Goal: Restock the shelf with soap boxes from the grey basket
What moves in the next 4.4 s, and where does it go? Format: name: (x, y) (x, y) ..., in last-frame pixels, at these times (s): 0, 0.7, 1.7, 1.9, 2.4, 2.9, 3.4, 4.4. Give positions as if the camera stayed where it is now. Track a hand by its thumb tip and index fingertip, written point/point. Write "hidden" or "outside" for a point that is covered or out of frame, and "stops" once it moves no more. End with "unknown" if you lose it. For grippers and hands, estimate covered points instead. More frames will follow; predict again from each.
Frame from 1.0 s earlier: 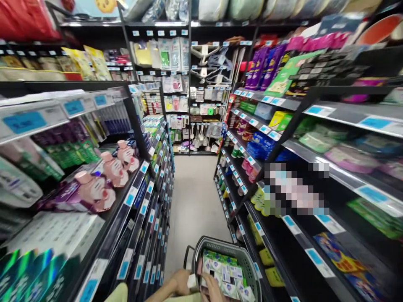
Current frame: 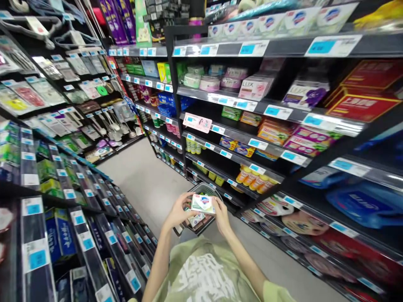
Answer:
white soap box: (203, 203) (212, 207) (208, 209) (211, 211) (190, 210) (190, 211) (190, 212) (202, 205)
left hand: (199, 212)/(196, 195) (206, 215)/(203, 195) (206, 219)/(206, 198) (206, 220)/(210, 198) (200, 222)/(203, 199) (193, 222)/(204, 201) (194, 223)/(204, 201) (202, 210)/(199, 193)
right hand: (212, 199)/(208, 199) (211, 216)/(222, 195) (205, 217)/(224, 197) (201, 219)/(221, 198) (197, 222)/(208, 204) (199, 224)/(205, 205) (199, 224)/(204, 205) (206, 214)/(207, 205)

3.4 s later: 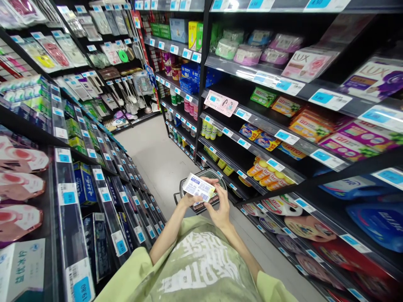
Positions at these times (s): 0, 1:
white soap box: (199, 188) (210, 185)
left hand: (203, 198)/(214, 182) (209, 190)/(210, 174)
right hand: (206, 200)/(215, 185) (214, 194)/(215, 187)

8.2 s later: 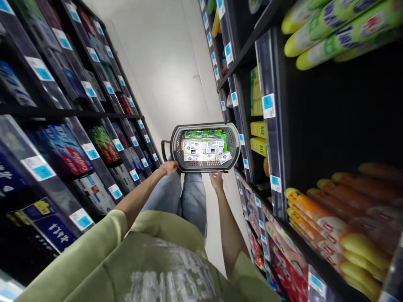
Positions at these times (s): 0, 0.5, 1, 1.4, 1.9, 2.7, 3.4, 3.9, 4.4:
white soap box: (225, 157) (216, 156) (210, 155) (205, 154) (201, 155) stops
green soap pack: hidden (226, 145) (226, 145) (226, 145) (226, 145) (226, 145) (227, 145) (227, 151) (215, 158)
left hand: (175, 167)/(178, 167) (186, 163)/(188, 163) (181, 159)/(182, 159) (182, 155)/(184, 156) (185, 157)/(187, 158) (189, 157)/(190, 157) (188, 154)/(189, 156) (184, 158)/(186, 160) unknown

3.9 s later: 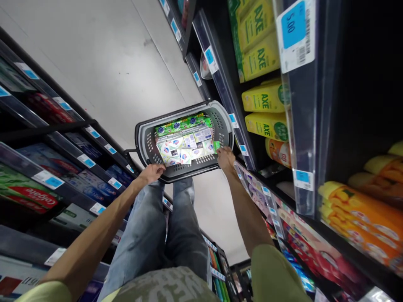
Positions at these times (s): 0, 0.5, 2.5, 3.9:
green soap pack: (218, 147) (205, 193) hidden hidden
right hand: (221, 153)/(217, 153) (215, 190)/(207, 189) unknown

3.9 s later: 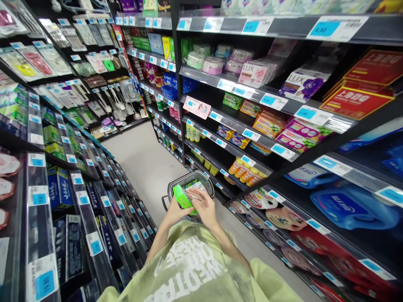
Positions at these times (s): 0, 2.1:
green soap pack: (187, 195) (196, 199)
left hand: (193, 208)/(189, 195) (187, 197)/(189, 195)
right hand: (194, 202)/(193, 190) (202, 199)/(206, 189)

